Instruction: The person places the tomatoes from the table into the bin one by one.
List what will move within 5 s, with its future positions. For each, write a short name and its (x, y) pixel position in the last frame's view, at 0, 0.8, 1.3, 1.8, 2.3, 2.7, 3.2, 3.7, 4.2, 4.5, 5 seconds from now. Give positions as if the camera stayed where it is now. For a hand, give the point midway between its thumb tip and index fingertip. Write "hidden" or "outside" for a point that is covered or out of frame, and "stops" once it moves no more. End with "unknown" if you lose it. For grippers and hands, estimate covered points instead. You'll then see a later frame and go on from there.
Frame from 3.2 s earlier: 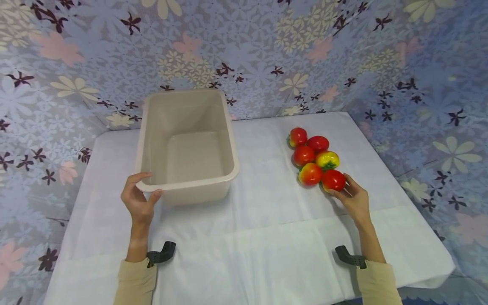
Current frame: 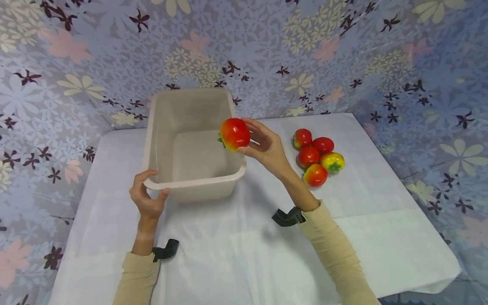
red and yellow tomato: (234, 135) (224, 139) (224, 139) (224, 141) (222, 145) (216, 164) stops
right hand: (246, 134) (236, 139) (237, 140) (236, 143) (235, 147) (236, 148) (265, 143) (302, 147) (324, 154) (330, 159) (329, 167)

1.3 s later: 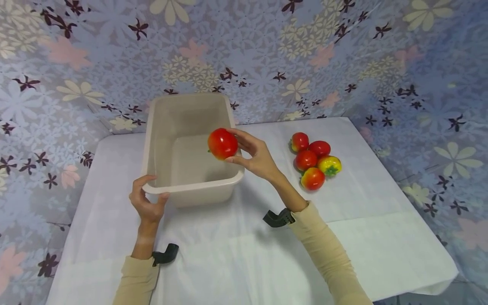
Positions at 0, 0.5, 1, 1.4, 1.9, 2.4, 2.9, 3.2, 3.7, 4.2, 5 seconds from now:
red and yellow tomato: (223, 144) (222, 146) (220, 150) (214, 168) stops
right hand: (235, 145) (234, 148) (233, 152) (234, 152) (263, 147) (299, 151) (320, 157) (326, 162) (326, 171) (321, 177) (318, 179)

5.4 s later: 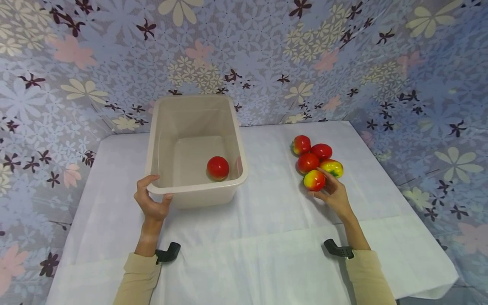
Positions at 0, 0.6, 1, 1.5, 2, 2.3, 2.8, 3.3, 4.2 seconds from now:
red and yellow tomato: (314, 180) (308, 174) (296, 162) (281, 151) (265, 146) (261, 143) (251, 138) (235, 140) (223, 151)
right hand: (319, 180) (313, 173) (301, 162) (286, 151) (271, 146) (267, 143) (259, 138) (244, 138) (237, 142)

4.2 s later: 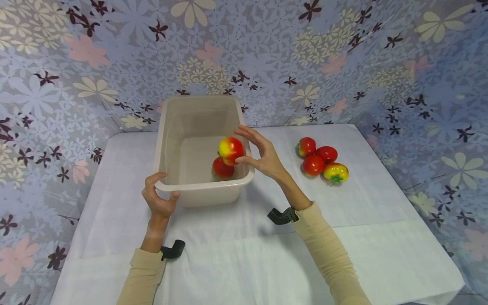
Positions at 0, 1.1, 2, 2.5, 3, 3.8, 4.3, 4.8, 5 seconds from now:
red and yellow tomato: (231, 151) (189, 164) stops
right hand: (244, 142) (271, 141) (314, 149) (324, 161) (324, 161) (321, 162) stops

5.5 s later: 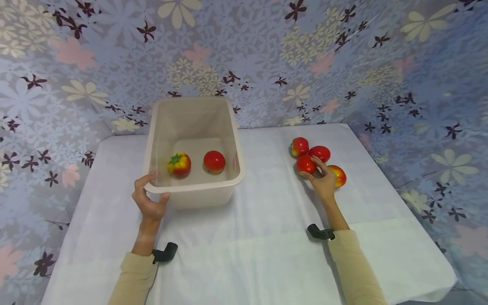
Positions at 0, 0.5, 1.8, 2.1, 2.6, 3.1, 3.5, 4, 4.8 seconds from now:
red and yellow tomato: (306, 165) (303, 161) (265, 136) (253, 132) (233, 130) (221, 134) (217, 137) (197, 175) (197, 175)
right hand: (311, 164) (311, 158) (280, 132) (270, 127) (254, 127) (243, 129) (239, 133) (239, 137) (257, 143)

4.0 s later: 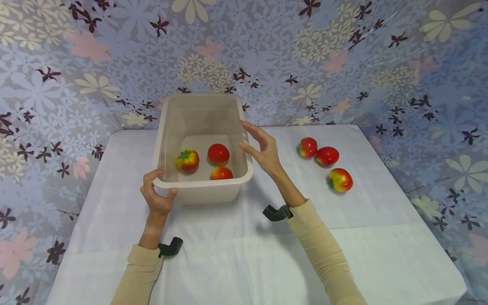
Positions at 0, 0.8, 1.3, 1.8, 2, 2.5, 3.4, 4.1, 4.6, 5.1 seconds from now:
red and yellow tomato: (340, 180) (340, 180) (340, 180) (340, 180) (340, 180) (340, 180) (340, 180) (340, 178) (340, 179) (338, 170)
right hand: (248, 135) (266, 142) (290, 148) (320, 152) (328, 154) (345, 158) (353, 168) (345, 174) (346, 175) (344, 167)

